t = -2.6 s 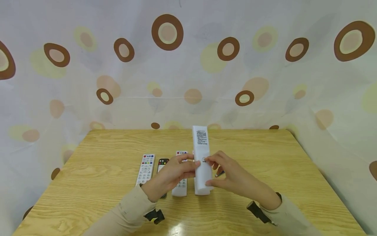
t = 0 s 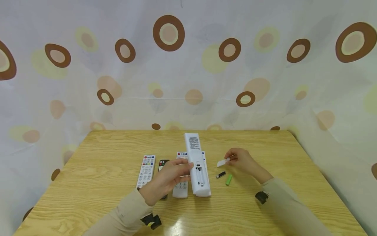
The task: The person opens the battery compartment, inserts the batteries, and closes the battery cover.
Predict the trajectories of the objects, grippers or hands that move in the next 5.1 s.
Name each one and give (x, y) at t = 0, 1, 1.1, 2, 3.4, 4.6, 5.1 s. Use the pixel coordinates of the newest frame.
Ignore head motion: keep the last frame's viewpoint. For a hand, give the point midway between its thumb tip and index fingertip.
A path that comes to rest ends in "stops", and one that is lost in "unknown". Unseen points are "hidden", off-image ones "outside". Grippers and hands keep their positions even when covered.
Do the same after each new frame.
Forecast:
green battery: (229, 180) (229, 180) (229, 180) (232, 180) (203, 178) stops
right hand: (229, 159) (230, 161) (231, 162) (235, 177) (207, 171) (204, 176) (205, 176)

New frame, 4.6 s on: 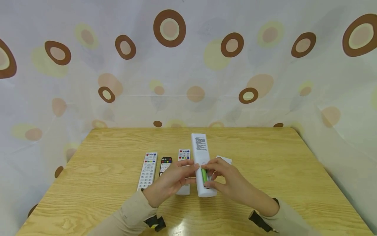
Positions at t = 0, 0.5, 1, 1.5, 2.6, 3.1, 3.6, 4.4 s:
black battery: hidden hidden hidden hidden (221, 174) (225, 166) (216, 164) (206, 174)
right hand: (207, 175) (208, 174) (206, 179) (206, 178) (224, 174) (223, 165) (220, 164) (211, 183)

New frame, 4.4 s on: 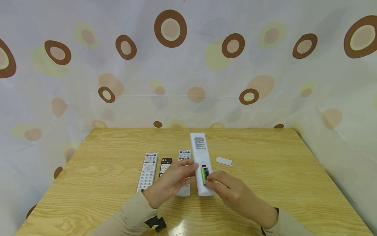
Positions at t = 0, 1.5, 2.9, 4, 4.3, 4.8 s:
white battery cover: (224, 161) (224, 161) (225, 156) (210, 168) (207, 174) (207, 177)
right hand: (212, 184) (230, 160) (230, 156) (218, 157) (212, 161) (209, 164)

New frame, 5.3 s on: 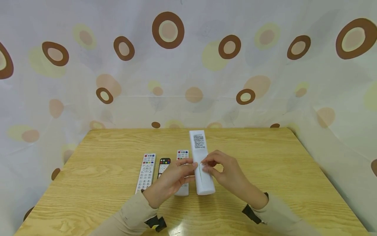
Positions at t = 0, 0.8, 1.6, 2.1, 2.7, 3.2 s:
white remote control: (201, 162) (200, 161) (205, 159) (209, 157) (221, 159) (222, 164)
left hand: (202, 161) (202, 161) (205, 158) (206, 157) (219, 159) (223, 167)
right hand: (207, 164) (208, 162) (210, 158) (217, 156) (230, 158) (231, 163)

